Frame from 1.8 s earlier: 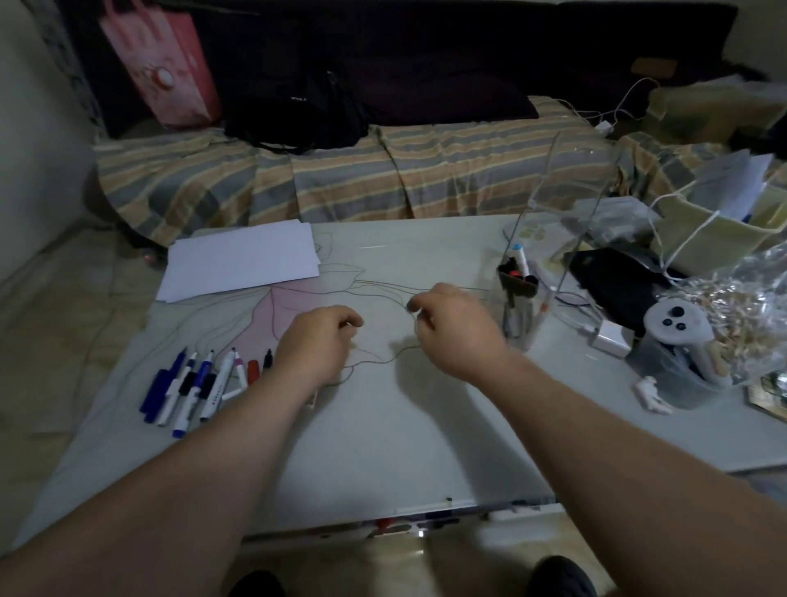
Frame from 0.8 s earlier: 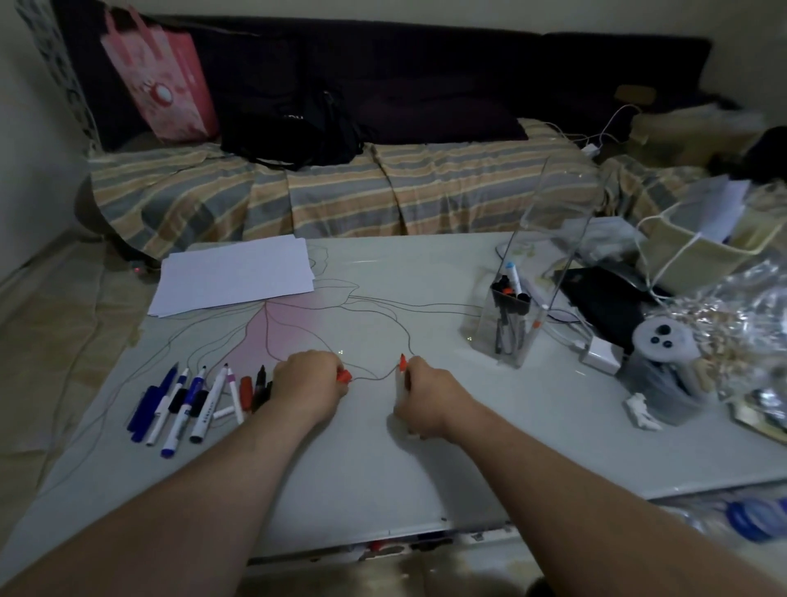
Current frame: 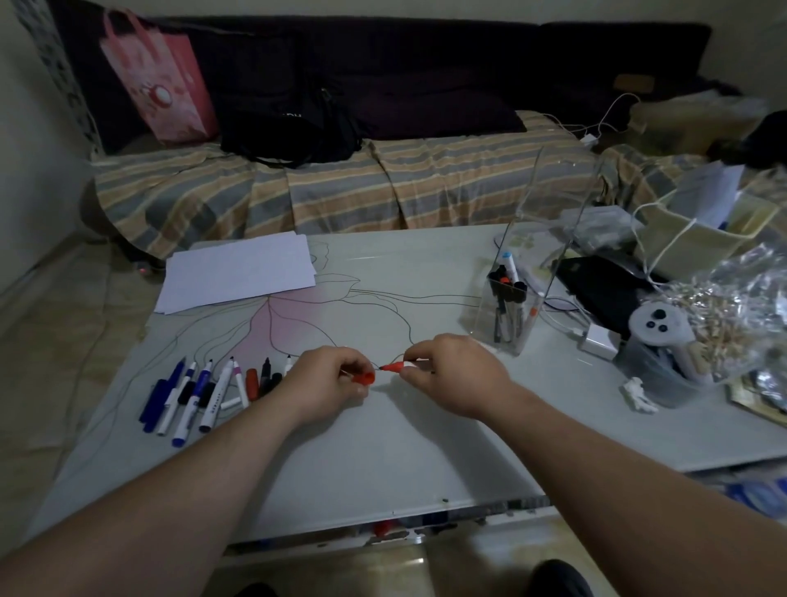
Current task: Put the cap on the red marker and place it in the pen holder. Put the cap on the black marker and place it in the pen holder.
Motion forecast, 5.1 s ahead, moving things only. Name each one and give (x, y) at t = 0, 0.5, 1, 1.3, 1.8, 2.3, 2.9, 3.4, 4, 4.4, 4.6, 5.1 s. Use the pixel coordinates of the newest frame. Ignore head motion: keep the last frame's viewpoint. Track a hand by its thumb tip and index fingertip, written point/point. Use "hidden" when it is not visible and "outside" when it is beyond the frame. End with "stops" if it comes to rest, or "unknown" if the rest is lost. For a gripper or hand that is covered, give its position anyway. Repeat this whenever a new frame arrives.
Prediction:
white marker with red tip: (405, 367) (398, 351) (414, 350) (444, 328) (530, 291) (519, 316) stops
red marker cap: (363, 378) (384, 351) (401, 350) (440, 293) (533, 267) (520, 294) stops
white marker with black tip: (288, 366) (288, 366) (288, 366) (288, 366) (288, 366) (288, 366) (288, 366) (313, 370) (400, 336) (400, 353) (404, 357) (388, 351)
black marker cap: (277, 380) (277, 380) (277, 380) (277, 380) (277, 380) (277, 380) (275, 380) (273, 380) (336, 348) (353, 353) (364, 353) (371, 350)
left hand: (367, 393)/(371, 380) (386, 352)/(394, 350) (404, 349)/(400, 351) (439, 304)/(438, 309) (487, 347)/(493, 338) (475, 350)/(484, 344) (286, 350)/(305, 348) (277, 394)/(265, 388) (342, 368)/(346, 342) (360, 364)/(366, 346) (370, 364)/(377, 345) (378, 357)/(383, 352)
right hand: (401, 364)/(404, 358) (393, 351)/(403, 348) (404, 350)/(412, 345) (435, 309)/(440, 309) (532, 278)/(533, 260) (538, 299)/(517, 292) (344, 394)/(326, 387) (318, 402)/(326, 396) (417, 364)/(411, 351) (400, 350)/(404, 355) (396, 351)/(400, 352) (385, 348)/(399, 352)

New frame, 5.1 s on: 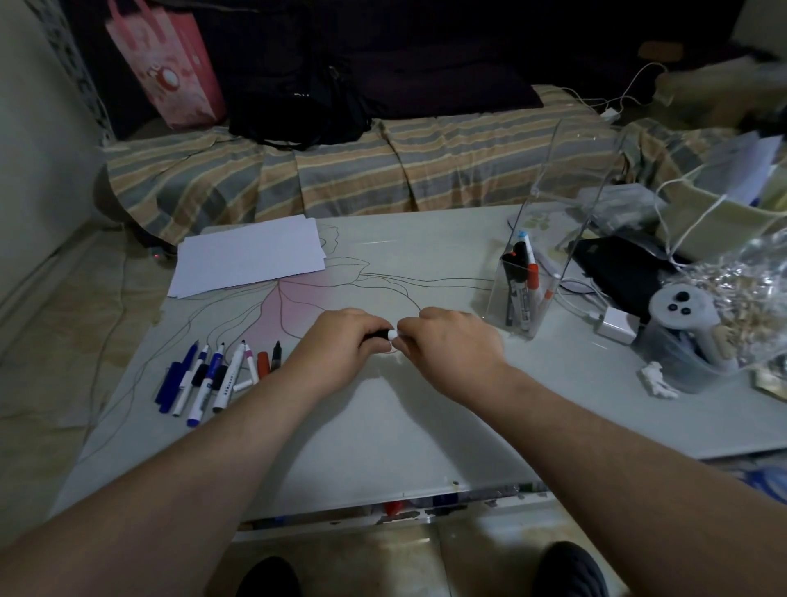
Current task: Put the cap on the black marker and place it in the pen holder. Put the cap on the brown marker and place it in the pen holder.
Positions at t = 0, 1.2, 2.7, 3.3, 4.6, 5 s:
white marker with black tip: (397, 334) (572, 242) hidden hidden hidden hidden
black marker cap: (381, 334) (595, 210) hidden hidden hidden hidden
dark marker with brown end: (277, 357) (277, 357) (283, 354) (393, 357) (420, 315) (481, 277)
brown marker cap: (263, 364) (263, 364) (262, 371) (340, 353) (407, 317) (488, 222)
left hand: (388, 341)/(393, 335) (516, 318)/(519, 297) (259, 358)/(260, 368) (334, 361)/(346, 355) (405, 314)/(407, 315) (438, 268)/(438, 252)
right hand: (395, 332)/(409, 336) (579, 234)/(591, 198) (275, 387)/(290, 381) (420, 373)/(403, 361) (409, 321)/(416, 314) (477, 239)/(489, 203)

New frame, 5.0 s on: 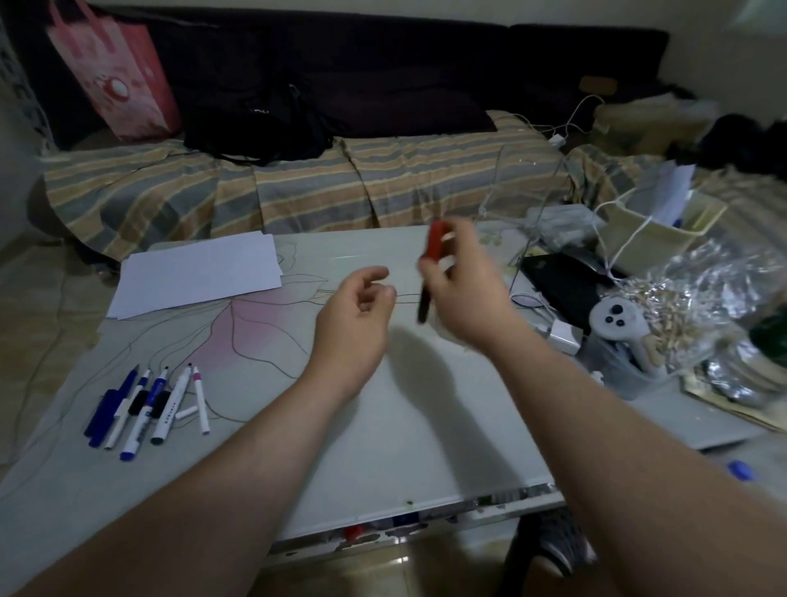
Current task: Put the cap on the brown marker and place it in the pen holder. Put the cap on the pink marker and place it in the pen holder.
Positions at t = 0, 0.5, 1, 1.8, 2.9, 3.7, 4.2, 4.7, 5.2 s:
dark marker with brown end: (425, 295) (494, 305) hidden hidden hidden hidden hidden hidden hidden
brown marker cap: (434, 241) (495, 278) hidden hidden hidden hidden hidden hidden hidden
thin white and pink marker: (200, 400) (200, 400) (200, 400) (208, 394) (369, 366) (348, 360) (352, 351) (494, 259) hidden
small white marker cap: (186, 412) (186, 412) (186, 412) (184, 410) (319, 380) (331, 362) (343, 351) (510, 214) hidden
left hand: (388, 286)/(388, 270) (445, 341)/(455, 330) (378, 340)/(393, 343) (198, 414)/(193, 401) (330, 387)/(318, 383) (327, 362)/(342, 368) (342, 346)/(350, 353) (448, 313)/(445, 297) (450, 352)/(461, 339)
right hand: (425, 258)/(436, 223) (511, 285)/(485, 258) (447, 292)/(430, 264) (249, 407)/(245, 400) (375, 361)/(378, 372) (357, 353)/(366, 361) (357, 346)/(367, 354) (496, 241)/(505, 196) (511, 298)/(491, 298)

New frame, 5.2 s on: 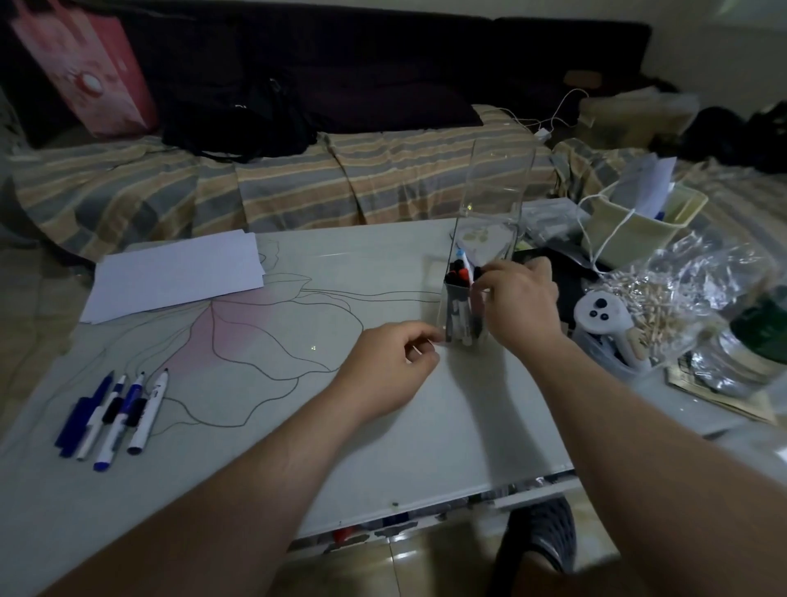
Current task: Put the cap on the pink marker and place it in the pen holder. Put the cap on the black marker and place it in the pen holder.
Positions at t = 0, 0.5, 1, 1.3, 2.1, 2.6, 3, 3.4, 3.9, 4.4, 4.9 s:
white marker with black tip: (149, 411) (149, 411) (138, 412) (142, 410) (274, 427) (355, 409) (329, 360) (335, 370) (320, 365) (413, 271) (496, 262)
black marker cap: (135, 412) (135, 412) hidden hidden (271, 394) (269, 396) (302, 373) (309, 370) (320, 360) (404, 253) (511, 228)
left hand: (432, 350)/(443, 338) (309, 359)/(312, 358) (158, 413)/(156, 395) (162, 417)/(164, 387) (278, 403)/(297, 395) (285, 413)/(269, 390) (306, 391)/(313, 374) (320, 382)/(325, 366) (323, 361)/(319, 369) (396, 292)/(393, 288) (442, 347)/(446, 329)
right hand: (494, 294)/(474, 294) (370, 327)/(345, 305) (267, 406)/(237, 394) (266, 410)/(236, 398) (286, 418)/(280, 402) (351, 404)/(356, 392) (339, 357)/(343, 350) (336, 363)/(344, 363) (328, 359)/(336, 359) (402, 274)/(407, 261) (506, 250)/(513, 218)

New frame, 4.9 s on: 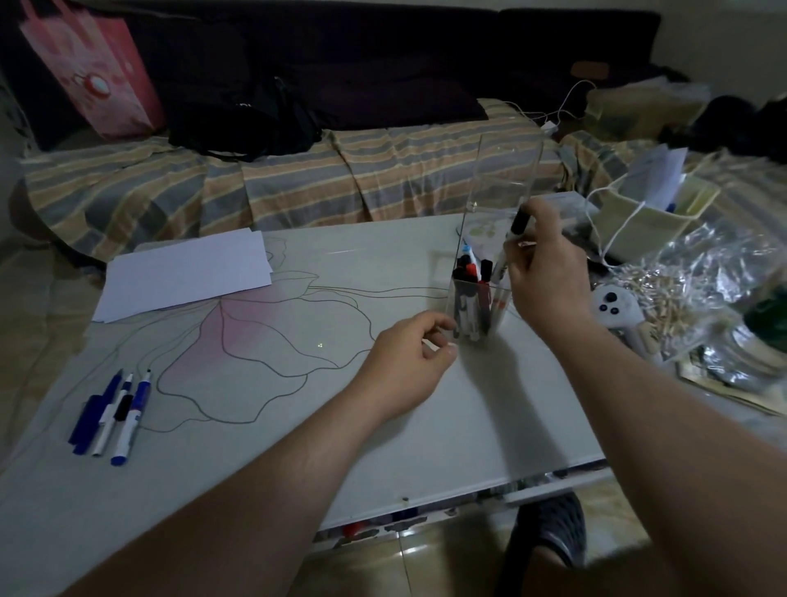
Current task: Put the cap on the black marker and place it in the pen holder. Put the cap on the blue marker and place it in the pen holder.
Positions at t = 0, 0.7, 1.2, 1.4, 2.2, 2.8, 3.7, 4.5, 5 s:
white marker with black tip: (505, 256) (499, 283) hidden hidden hidden hidden hidden hidden hidden
black marker cap: (520, 222) (505, 247) (489, 284) hidden hidden hidden hidden hidden hidden
thick white and blue marker: (132, 420) (132, 420) (132, 420) (132, 420) (192, 418) (269, 432) (364, 369) (342, 371) (342, 350)
small dark marker cap: (123, 407) (123, 407) (123, 407) (123, 407) (177, 401) (268, 417) (287, 393) (313, 373) (331, 348)
left hand: (452, 342)/(455, 325) (452, 346)/(461, 330) (440, 342)/(450, 316) (388, 343)/(400, 331) (203, 407)/(208, 393) (272, 433)/(279, 412) (288, 407)/(295, 391) (326, 383)/(327, 372) (331, 346)/(333, 350)
right hand: (515, 245)/(522, 212) (509, 262)/(506, 253) (502, 292)/(490, 267) (405, 312)/(391, 304) (263, 418)/(254, 403) (296, 409)/(293, 409) (375, 373)/(366, 355) (347, 365)/(344, 362) (343, 350)/(351, 355)

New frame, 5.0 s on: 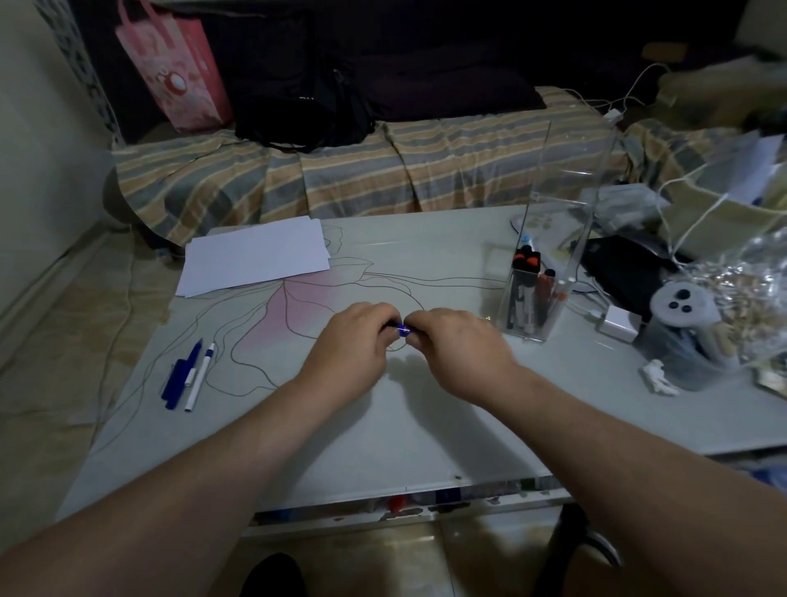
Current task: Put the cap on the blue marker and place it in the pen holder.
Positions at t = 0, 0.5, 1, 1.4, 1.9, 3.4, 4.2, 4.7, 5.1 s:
thick white and blue marker: (406, 330) (550, 236) hidden hidden hidden hidden hidden hidden hidden
small dark marker cap: (395, 327) (573, 191) hidden hidden hidden hidden hidden hidden hidden
thin white and blue marker: (199, 378) (199, 378) (199, 378) (199, 378) hidden (359, 350) (407, 342) (411, 342) (405, 346)
small white marker cap: (191, 375) (191, 375) (191, 375) (191, 375) hidden (297, 337) (385, 340) (394, 342) (396, 346)
left hand: (393, 327)/(395, 331) (477, 304)/(482, 274) (508, 336)/(526, 318) (483, 325)/(495, 304) (252, 349)/(253, 337) (282, 372)/(317, 328) (379, 345)/(384, 341) (393, 345)/(400, 339) (394, 348)/(400, 352)
right hand: (405, 330)/(411, 336) (543, 226)/(574, 174) (564, 273)/(557, 268) (519, 291)/(504, 281) (382, 383)/(366, 371) (370, 376)/(365, 370) (415, 338)/(416, 344) (415, 337)/(419, 343) (413, 344)/(405, 340)

